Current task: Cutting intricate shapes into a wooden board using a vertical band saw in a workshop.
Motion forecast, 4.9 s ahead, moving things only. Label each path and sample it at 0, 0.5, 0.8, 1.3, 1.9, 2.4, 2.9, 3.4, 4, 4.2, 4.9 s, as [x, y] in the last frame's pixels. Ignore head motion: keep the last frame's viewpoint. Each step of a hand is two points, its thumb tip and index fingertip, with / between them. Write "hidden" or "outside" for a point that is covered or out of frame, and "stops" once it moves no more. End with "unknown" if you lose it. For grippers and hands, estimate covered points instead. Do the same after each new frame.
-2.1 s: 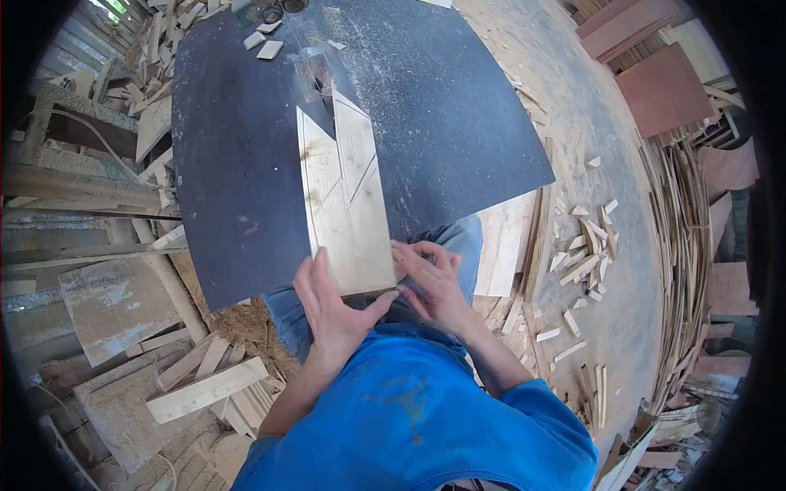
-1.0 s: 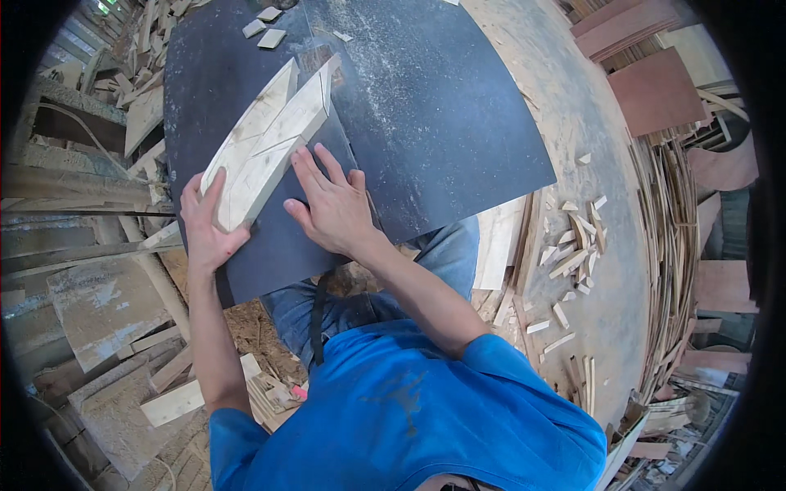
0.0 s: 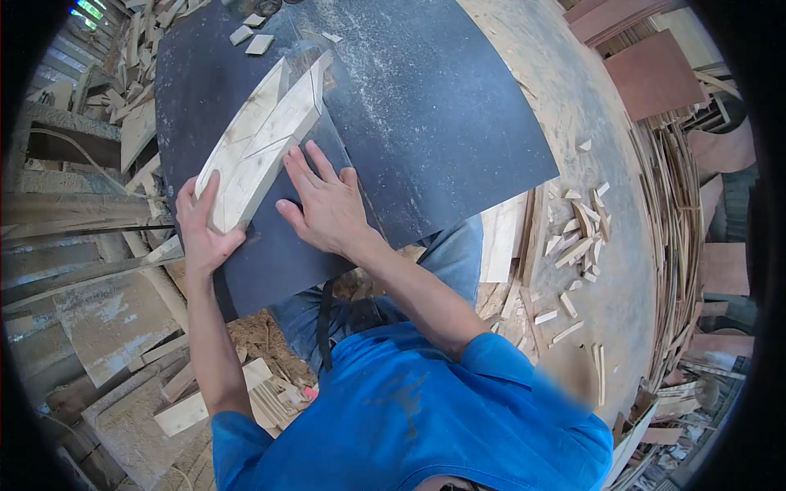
notched wooden board with pencil lines: [257, 150] [260, 149] [260, 151] [260, 156] [272, 180] [327, 199] [338, 178] [337, 174] stops
left hand: [240, 230]/[217, 173] [245, 228]/[220, 173] [246, 233]/[221, 180] [247, 236]/[222, 182] [290, 264]/[241, 217] [347, 287]/[289, 215] [356, 267]/[304, 192] [356, 266]/[306, 189] stops
right hand: [285, 205]/[293, 157] [289, 196]/[298, 152] [328, 140]/[336, 133] [326, 97]/[334, 102] [448, 72]/[457, 64] [369, 283]/[382, 209] [371, 266]/[396, 180] [371, 260]/[393, 177] [370, 257]/[392, 173] stops

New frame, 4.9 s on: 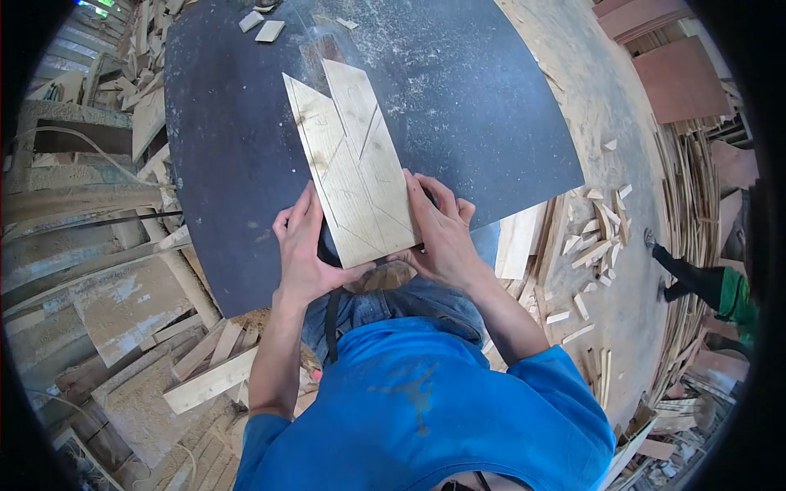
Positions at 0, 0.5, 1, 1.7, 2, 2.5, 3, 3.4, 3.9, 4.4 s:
notched wooden board with pencil lines: [352, 169] [355, 163] [350, 158] [347, 151] [347, 147] [344, 140] [342, 134] [340, 129] [337, 121] [335, 116]
left hand: [368, 268]/[320, 184] [375, 262]/[323, 177] [371, 259]/[320, 174] [368, 250]/[316, 166] [369, 247]/[319, 163] [367, 238]/[316, 156] [363, 231]/[315, 150] [360, 226]/[313, 146] [358, 219]/[311, 143] [356, 212]/[309, 140]
right hand: [386, 260]/[414, 173] [391, 252]/[415, 165] [386, 250]/[411, 161] [384, 241]/[409, 152] [384, 237]/[409, 148] [381, 229]/[406, 140] [378, 224]/[402, 134] unknown

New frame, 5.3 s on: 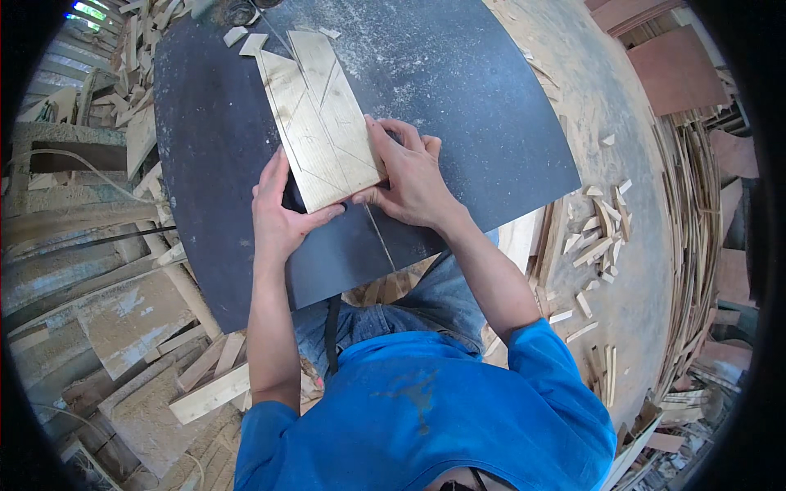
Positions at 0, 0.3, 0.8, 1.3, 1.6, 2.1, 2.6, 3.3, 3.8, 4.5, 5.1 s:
notched wooden board with pencil lines: [316, 119] [314, 116] [313, 110] [312, 104] [310, 102] [309, 96] [306, 92] [303, 88] [303, 88] [309, 105] [314, 99]
long pointed wooden offcut: hidden hidden hidden hidden hidden hidden hidden hidden hidden [326, 12] [392, 8]
right hand: [352, 205]/[371, 118] [349, 201]/[368, 115] [346, 193]/[366, 109] [342, 186]/[362, 103] [339, 181]/[362, 103] [337, 172]/[361, 101] [334, 166]/[358, 101] [339, 153]/[353, 102] [353, 142]/[356, 102] outside outside

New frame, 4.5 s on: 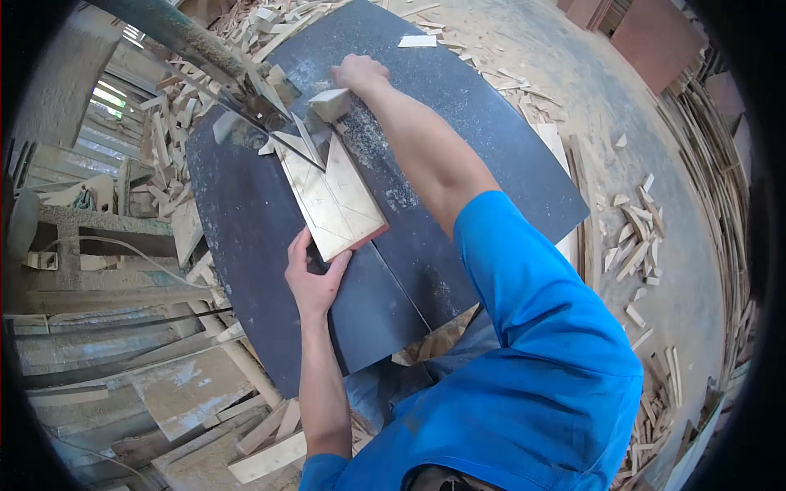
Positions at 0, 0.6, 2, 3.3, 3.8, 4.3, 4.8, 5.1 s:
notched wooden board with pencil lines: [334, 199] [337, 193] [344, 186] [379, 278] [371, 234] [366, 222] [364, 217] [363, 216]
long pointed wooden offcut: [329, 104] [385, 90] hidden hidden hidden hidden hidden hidden
left hand: [347, 254]/[310, 227] [349, 252]/[316, 224] [353, 238]/[321, 215] [310, 279]/[291, 264] [286, 203]/[273, 200] [278, 197]/[267, 199] stops
right hand: [325, 78]/[343, 74] [369, 67]/[376, 76] [407, 235]/[418, 195] [410, 336]/[451, 259] [408, 294]/[426, 221] [409, 275]/[408, 206] [412, 266]/[407, 198] [410, 266]/[406, 198]

